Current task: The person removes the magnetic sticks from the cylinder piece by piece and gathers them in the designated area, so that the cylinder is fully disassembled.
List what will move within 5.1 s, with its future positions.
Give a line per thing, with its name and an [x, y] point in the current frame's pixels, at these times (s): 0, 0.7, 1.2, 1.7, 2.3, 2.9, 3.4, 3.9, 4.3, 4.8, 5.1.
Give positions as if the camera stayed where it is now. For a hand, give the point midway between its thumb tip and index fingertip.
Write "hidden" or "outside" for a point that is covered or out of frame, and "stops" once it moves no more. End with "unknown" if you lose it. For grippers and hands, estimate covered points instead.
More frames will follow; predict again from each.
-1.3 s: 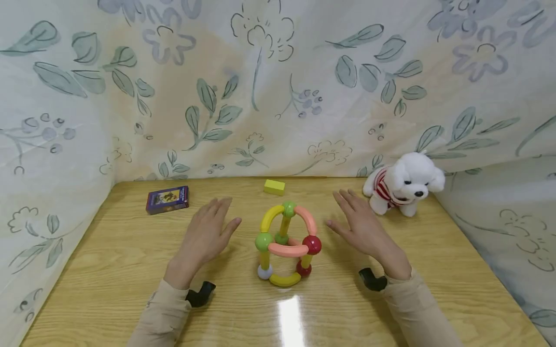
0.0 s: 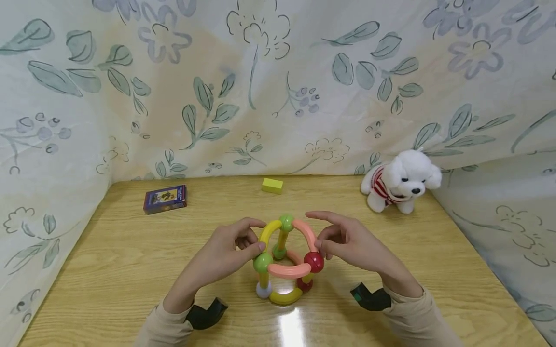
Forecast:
pink curved magnetic stick: [307, 231] [309, 238] [307, 238] [307, 235] [311, 241] [310, 241] [316, 245] [314, 253] stops
red magnetic ball: [314, 261] [311, 270] stops
yellow straight magnetic stick: [308, 277] [305, 286] stops
left hand: [267, 237] [280, 214] [290, 225] [290, 225] [282, 230] [282, 229] [279, 228] [280, 228] [254, 224] stops
right hand: [313, 230] [300, 223] [294, 230] [296, 227] [298, 227] [298, 227] [307, 236] [308, 246] [300, 230] [284, 243] [285, 241]

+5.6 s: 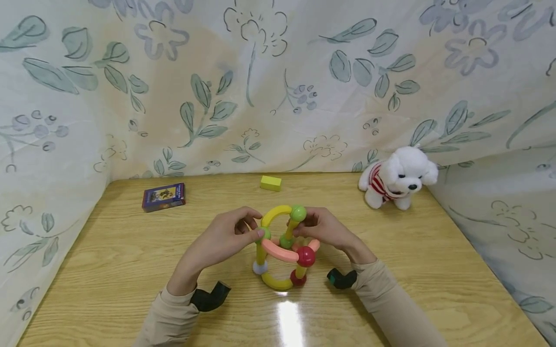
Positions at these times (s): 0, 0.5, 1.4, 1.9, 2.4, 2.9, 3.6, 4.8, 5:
magnetic stick and ball cylinder: [283, 247] [281, 244] [282, 245] [282, 244] [283, 244] [283, 244] [283, 244] [285, 232] [284, 232]
pink curved magnetic stick: [314, 245] [309, 245] [310, 243] [311, 243] [311, 243] [311, 243] [310, 243] [299, 243] [298, 242]
red magnetic ball: [306, 256] [293, 249] [299, 250] [298, 249] [299, 248] [298, 248] [298, 248] [279, 236] [277, 236]
yellow straight magnetic stick: [301, 271] [292, 267] [297, 268] [297, 267] [298, 266] [298, 266] [298, 267] [280, 254] [278, 253]
pink curved magnetic stick: [279, 253] [269, 238] [273, 243] [273, 242] [273, 241] [275, 241] [272, 240] [266, 216] [263, 216]
left hand: [265, 228] [262, 217] [266, 221] [267, 219] [258, 212] [271, 242] [303, 281] [282, 262] [281, 262]
right hand: [294, 229] [297, 229] [295, 227] [298, 228] [305, 224] [304, 226] [298, 230] [305, 228] [303, 227]

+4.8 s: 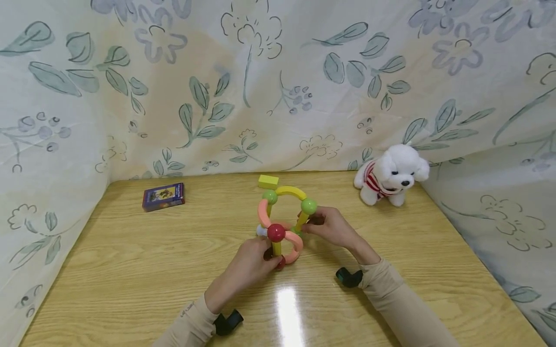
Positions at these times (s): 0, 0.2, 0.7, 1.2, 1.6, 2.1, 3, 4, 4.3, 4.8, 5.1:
pink curved magnetic stick: [295, 239] [295, 237] [293, 236] [292, 235] [291, 235] [290, 235] [355, 234] stops
left hand: [280, 257] [279, 257] [278, 257] [248, 229] [274, 233] [275, 234] unknown
right hand: [302, 224] [300, 224] [299, 221] [328, 216] [291, 234] [285, 236] [349, 222] [345, 215] [314, 229] [275, 250] [276, 252]

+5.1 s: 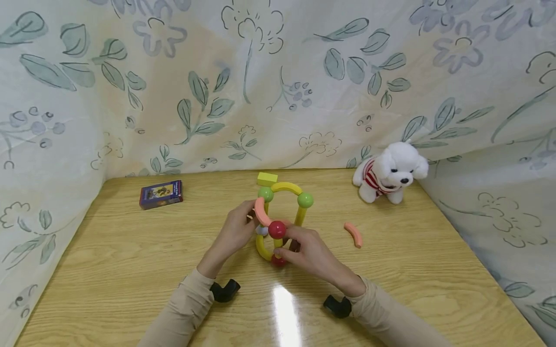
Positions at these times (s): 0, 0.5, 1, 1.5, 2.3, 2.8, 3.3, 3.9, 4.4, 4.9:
red magnetic ball: [277, 229] [287, 229] [297, 219] [299, 218] [300, 218] [300, 218] [304, 217] stops
yellow straight magnetic stick: [278, 246] [287, 244] [298, 234] stops
pink curved magnetic stick: [261, 212] [266, 216] [275, 221] [276, 222] [281, 222] [281, 222] [280, 229] [273, 232] [274, 232] [271, 227]
left hand: [265, 210] [265, 214] [261, 227] [246, 214] [279, 226] [279, 226] [278, 227] [276, 229] [279, 229] [262, 209]
right hand: [277, 250] [286, 247] [297, 236] [301, 227] [297, 220] [297, 221] [302, 219] stops

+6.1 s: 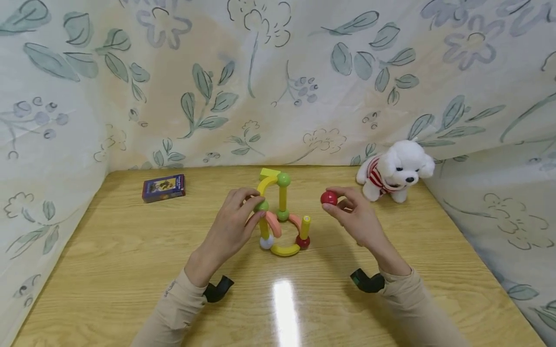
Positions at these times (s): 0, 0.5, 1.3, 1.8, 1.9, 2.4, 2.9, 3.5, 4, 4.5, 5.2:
red magnetic ball: [329, 200] [362, 216] [366, 222] stops
yellow straight magnetic stick: [305, 227] [305, 227] [305, 227] [305, 227] [306, 228] [306, 229] [306, 229] [310, 225] [370, 198] [391, 220] [392, 222]
right hand: [327, 200] [364, 216] [362, 215] [310, 231] [305, 236] [303, 240] [302, 241] [308, 235] [379, 204] [402, 217] [357, 212]

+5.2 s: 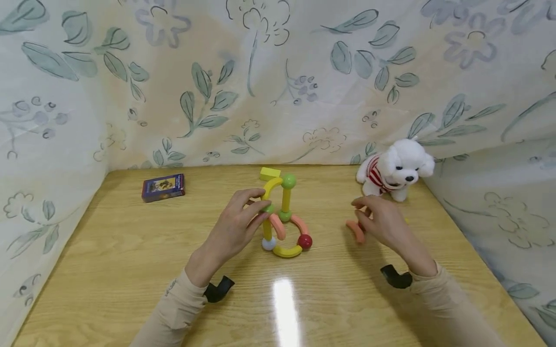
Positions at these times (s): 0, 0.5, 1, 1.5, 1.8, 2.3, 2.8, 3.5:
pink curved magnetic stick: [279, 226] [279, 226] [290, 227] [298, 223] [296, 222] [297, 222] [297, 222] [344, 225]
left hand: [271, 212] [269, 210] [276, 218] [285, 222] stops
right hand: [357, 211] [303, 248] [309, 236] [310, 226] [302, 219] [292, 225] [292, 223] [339, 213]

